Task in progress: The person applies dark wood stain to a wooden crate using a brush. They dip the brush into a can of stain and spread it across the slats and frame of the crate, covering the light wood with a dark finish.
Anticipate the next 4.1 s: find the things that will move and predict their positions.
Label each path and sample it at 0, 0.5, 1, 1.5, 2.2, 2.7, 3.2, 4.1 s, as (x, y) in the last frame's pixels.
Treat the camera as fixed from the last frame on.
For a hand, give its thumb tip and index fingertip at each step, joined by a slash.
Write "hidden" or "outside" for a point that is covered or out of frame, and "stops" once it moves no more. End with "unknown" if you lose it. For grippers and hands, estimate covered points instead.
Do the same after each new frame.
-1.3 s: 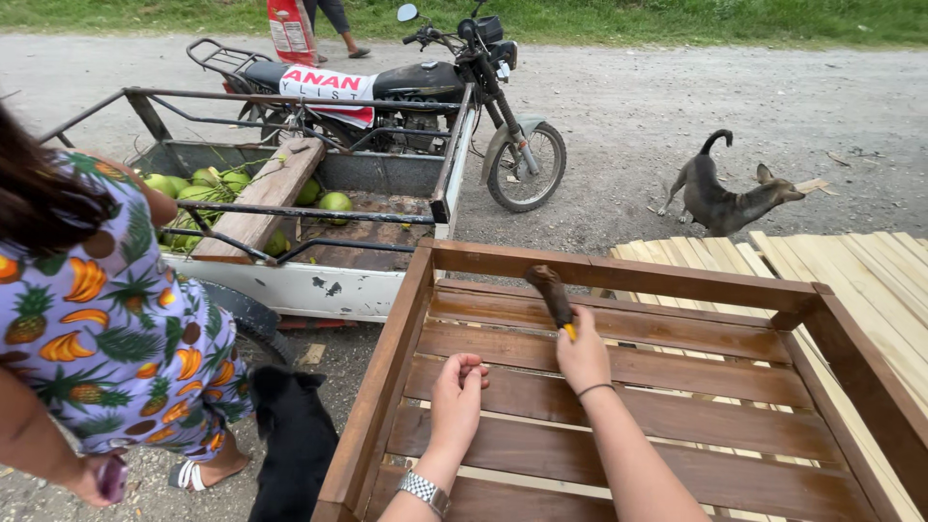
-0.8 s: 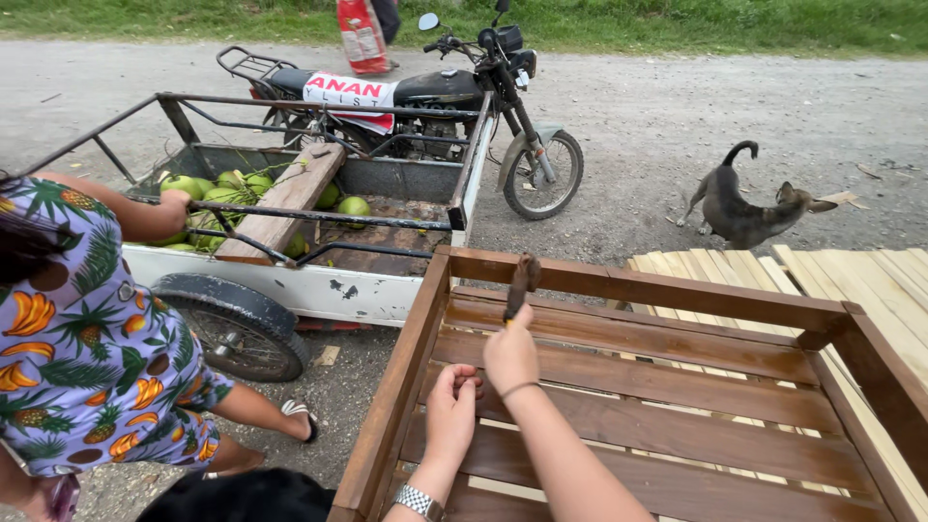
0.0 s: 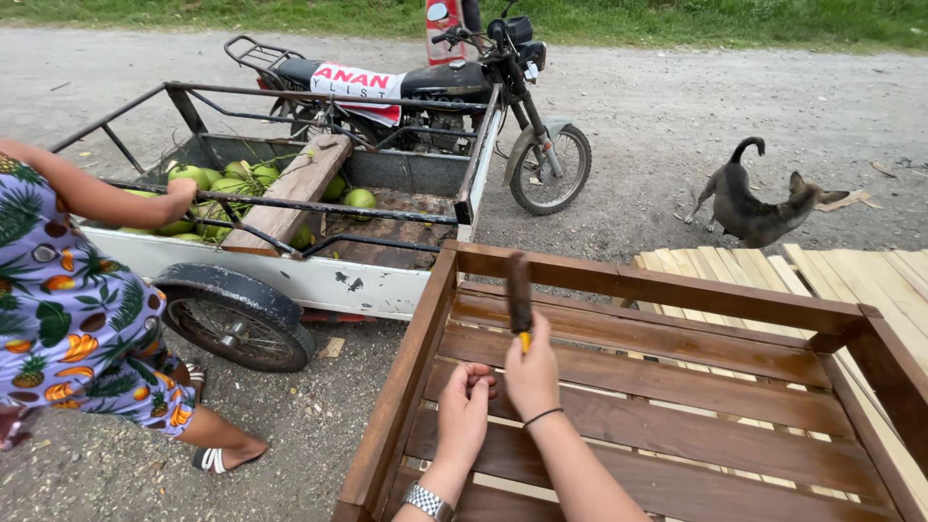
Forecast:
paintbrush with yellow handle: (519, 302) (502, 297) (467, 285) (468, 293) (476, 293) (469, 298) (478, 275) (703, 330)
left hand: (485, 376)/(489, 370) (469, 375)/(475, 368) (459, 376)/(464, 368) (461, 379)/(465, 373) (455, 379)/(460, 372) (448, 381)/(453, 373) (462, 374)/(466, 369) (556, 385)/(561, 381)
right hand: (518, 338)/(529, 311) (509, 334)/(522, 304) (471, 319)/(480, 292) (476, 321)/(480, 298) (484, 322)/(491, 293) (477, 328)/(481, 304) (488, 307)/(495, 279) (706, 365)/(725, 343)

